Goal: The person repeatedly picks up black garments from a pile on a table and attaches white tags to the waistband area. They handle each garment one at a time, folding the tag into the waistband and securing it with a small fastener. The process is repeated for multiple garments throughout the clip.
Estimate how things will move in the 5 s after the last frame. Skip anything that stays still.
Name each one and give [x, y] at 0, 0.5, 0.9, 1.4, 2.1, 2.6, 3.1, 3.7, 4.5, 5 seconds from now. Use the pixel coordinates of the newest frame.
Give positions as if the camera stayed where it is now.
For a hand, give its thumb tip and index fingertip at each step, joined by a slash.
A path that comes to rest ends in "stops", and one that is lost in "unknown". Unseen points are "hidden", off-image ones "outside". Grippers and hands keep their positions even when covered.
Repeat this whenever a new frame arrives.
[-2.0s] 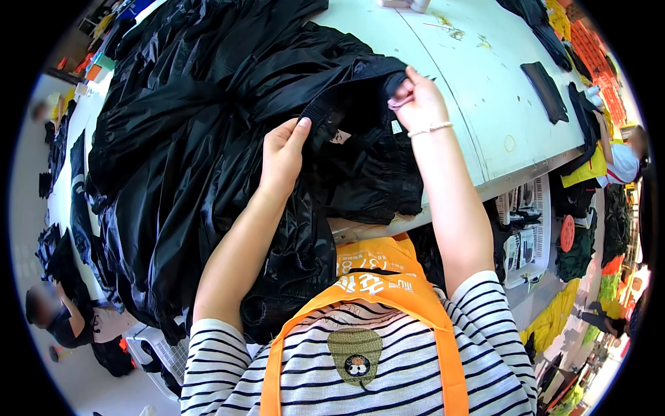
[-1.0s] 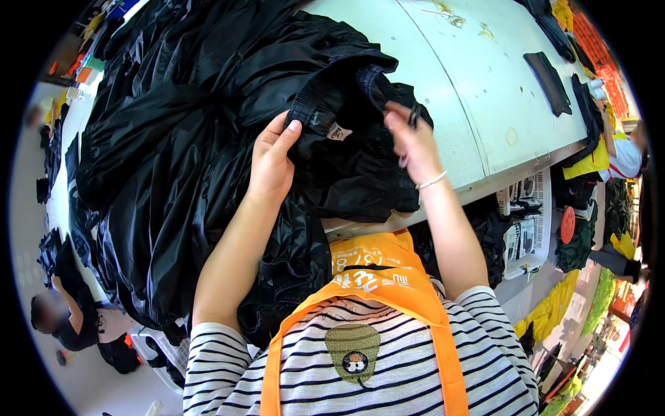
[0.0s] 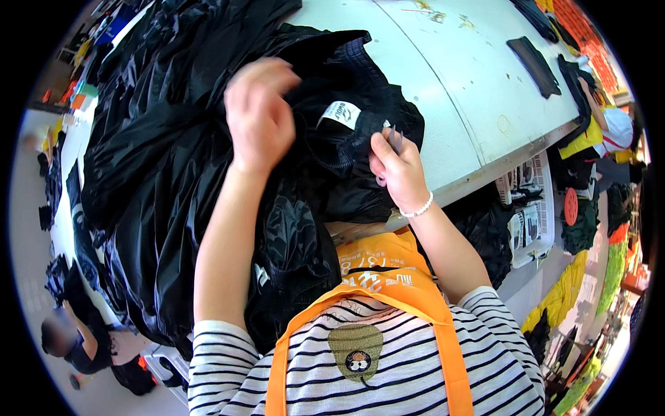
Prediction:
small metal thread snips: [391, 151] [385, 95] [378, 111] [377, 120] [399, 133] [378, 126] [370, 122] [369, 122] [365, 122] [367, 134]
black elastic-waist pants: [322, 94] [305, 83] [308, 88] [313, 91] stops
left hand: [274, 92]/[290, 73] [341, 118]/[337, 97] [347, 129]/[340, 116] [343, 129]/[339, 123] [344, 124]/[336, 117] [340, 122]/[338, 119] [344, 126]/[340, 122] [344, 126]/[342, 123] [345, 129]/[344, 124] [346, 133]/[340, 117]
right hand: [373, 135]/[378, 154] [358, 77]/[362, 97] [348, 110]/[355, 104] [347, 128]/[353, 124] [389, 103]/[382, 107] [368, 134]/[376, 120] [362, 130]/[367, 119] [358, 131]/[363, 119] [355, 128]/[359, 119] [349, 141]/[352, 119]

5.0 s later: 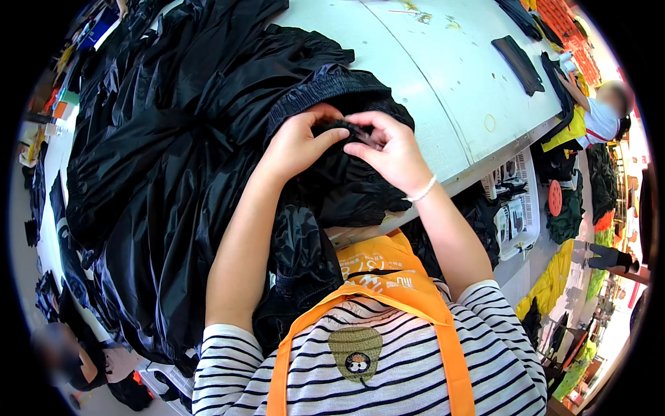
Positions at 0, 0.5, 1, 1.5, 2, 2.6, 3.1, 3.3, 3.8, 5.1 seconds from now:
small metal thread snips: [367, 138] [376, 145] [366, 166] [389, 147] [382, 141] [374, 144] [371, 148] [365, 148] [348, 146] [387, 168]
black elastic-waist pants: [314, 94] [318, 88] [300, 92] [307, 106] [311, 108] [313, 108] [312, 111] [314, 111] [311, 111] [190, 119]
left hand: [345, 137]/[338, 121] [317, 139]/[319, 133] [332, 139]/[325, 124] [342, 151]/[339, 136] [342, 152]/[340, 141] [339, 153]/[342, 143] [343, 154]/[345, 141] [341, 154]/[342, 139] [342, 155]/[340, 140] [276, 133]/[270, 100]
right hand: [348, 146]/[351, 124] [353, 148]/[352, 127] [344, 165]/[340, 165] [365, 149]/[370, 140] [362, 137]/[365, 134] [363, 153]/[370, 141] [359, 155]/[364, 145] [355, 157]/[362, 145] [351, 152]/[357, 147] [367, 171]/[370, 173]

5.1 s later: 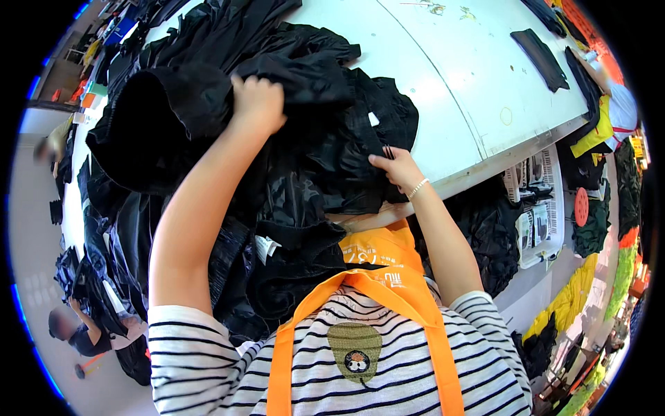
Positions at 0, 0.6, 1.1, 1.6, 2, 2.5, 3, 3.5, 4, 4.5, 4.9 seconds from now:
small metal thread snips: [391, 158] [379, 166] [393, 155] [362, 189] [324, 228] [262, 294] [331, 219] [379, 167] [367, 210] [383, 162] [393, 145]
black elastic-waist pants: [203, 109] [196, 138] [194, 134] [265, 143] [258, 173] [235, 245] [242, 257] [237, 199] stops
black elastic-waist pants: [338, 166] [338, 166] [338, 166] [338, 166] [338, 166] [338, 166] [331, 179] [335, 167] [327, 162] [332, 169] [325, 174]
left hand: [278, 122]/[273, 91] [320, 190]/[319, 150] [278, 283]/[274, 273] [305, 257]/[294, 238] [247, 251]/[226, 203] [215, 207]/[206, 184] [335, 198]/[319, 194] [339, 205]/[343, 180] [327, 191]/[320, 159] [326, 186]/[309, 141] [329, 174]/[324, 150]
right hand: [369, 161]/[374, 163] [362, 159]/[356, 163] [377, 150]/[373, 152] [359, 107]/[359, 114] [264, 176]/[269, 144] [269, 302]/[249, 261] [274, 312]/[262, 288] [362, 169]/[367, 157] [340, 215]/[337, 187] [363, 141]/[369, 162] [359, 143]/[361, 149]

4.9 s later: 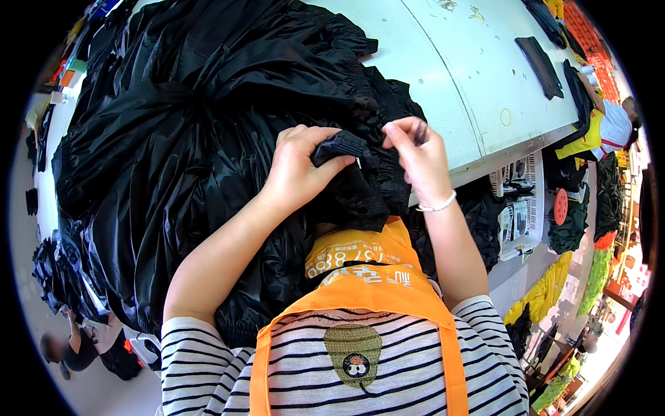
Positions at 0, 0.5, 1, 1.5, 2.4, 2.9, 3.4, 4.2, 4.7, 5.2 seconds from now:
small metal thread snips: [418, 137] [388, 149] [397, 133] [394, 139] [392, 151] [388, 135] [358, 154] [367, 145] [366, 146] [380, 144]
black elastic-waist pants: [338, 161] [342, 170] [341, 170] [342, 172] [344, 170] [343, 174] [342, 174] [342, 172] [341, 172] [340, 151]
left hand: [343, 162]/[339, 135] [344, 160]/[338, 146] [341, 159]/[335, 148] [341, 157]/[335, 146] [339, 152]/[336, 147] [339, 164]/[331, 149] [342, 162]/[334, 151] [341, 156]/[341, 144] [341, 160]/[341, 148] [337, 136]/[313, 110]
right hand: [382, 131]/[381, 138] [361, 144]/[361, 140] [372, 120]/[368, 128] [363, 132]/[364, 135] [380, 160]/[392, 140] [373, 127]/[379, 125] [363, 151]/[365, 147] [364, 151]/[363, 143] [358, 153]/[356, 147] [349, 137]/[355, 142]

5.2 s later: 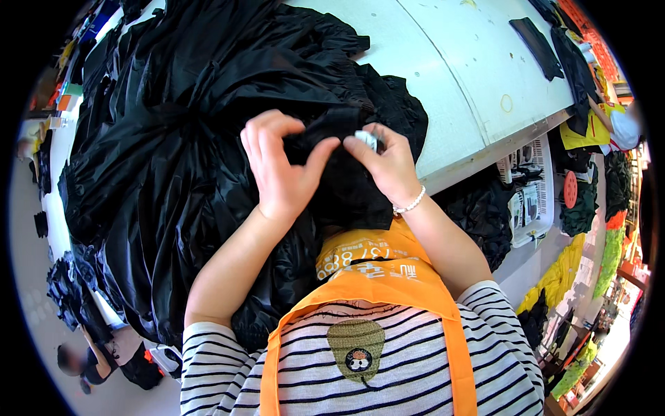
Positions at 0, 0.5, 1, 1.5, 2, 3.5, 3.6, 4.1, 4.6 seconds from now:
small metal thread snips: [378, 146] [372, 143] [360, 87] [355, 124] [361, 130] [350, 138] [347, 139] [340, 143] [372, 125]
black elastic-waist pants: [335, 161] [329, 160] [330, 142] [326, 160] [324, 158] [320, 156] [321, 156] [324, 156] [330, 150]
left hand: [333, 142]/[305, 120] [301, 152]/[322, 124] [324, 148]/[325, 137] [329, 152]/[329, 144] [324, 142]/[324, 133] [327, 156]/[329, 143] [329, 158]/[331, 145] [328, 162]/[333, 150] [329, 158]/[334, 144]
right hand: [346, 141]/[353, 145] [342, 144]/[347, 124] [328, 90]/[333, 89] [328, 133]/[326, 130] [343, 103]/[336, 115] [341, 150]/[339, 136] [340, 151]/[337, 136] [343, 152]/[338, 141] [339, 127]/[341, 125]

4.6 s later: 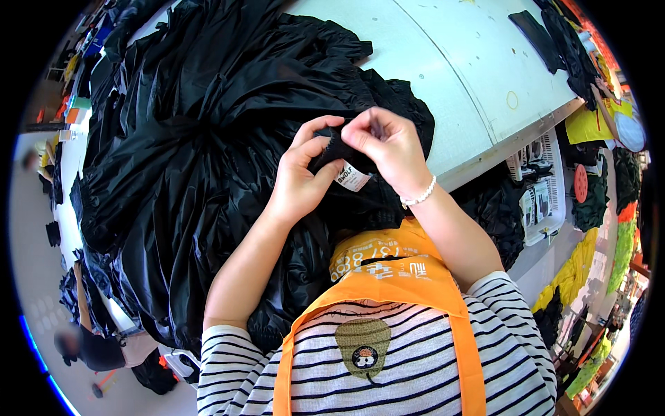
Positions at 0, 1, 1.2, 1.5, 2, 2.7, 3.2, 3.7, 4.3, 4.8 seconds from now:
small metal thread snips: [377, 130] hidden hidden hidden [411, 181] [414, 174] [416, 169] [435, 160] [435, 169] [434, 159]
black elastic-waist pants: [337, 156] [306, 256] [322, 281] [303, 219] [289, 196] stops
black elastic-waist pants: hidden [379, 182] [379, 182] [379, 182] [390, 168] [389, 162] [381, 175] [395, 177] [398, 179] [410, 181]
left hand: [337, 163]/[342, 150] [340, 163]/[329, 151] [358, 215]/[347, 206] [321, 258]/[313, 254] [384, 191]/[387, 179] [395, 180]/[394, 178] [379, 219]/[363, 222] [369, 168]/[365, 161] [356, 160]/[343, 165] [402, 187]/[404, 137]
right hand: [346, 133]/[347, 131] [323, 270]/[308, 252] [327, 280]/[304, 257] [391, 192]/[384, 187] [403, 180]/[409, 171] [402, 192]/[405, 187] [403, 172]/[414, 164] [422, 150]/[428, 146] [421, 158]/[416, 159] [418, 145]/[421, 137]

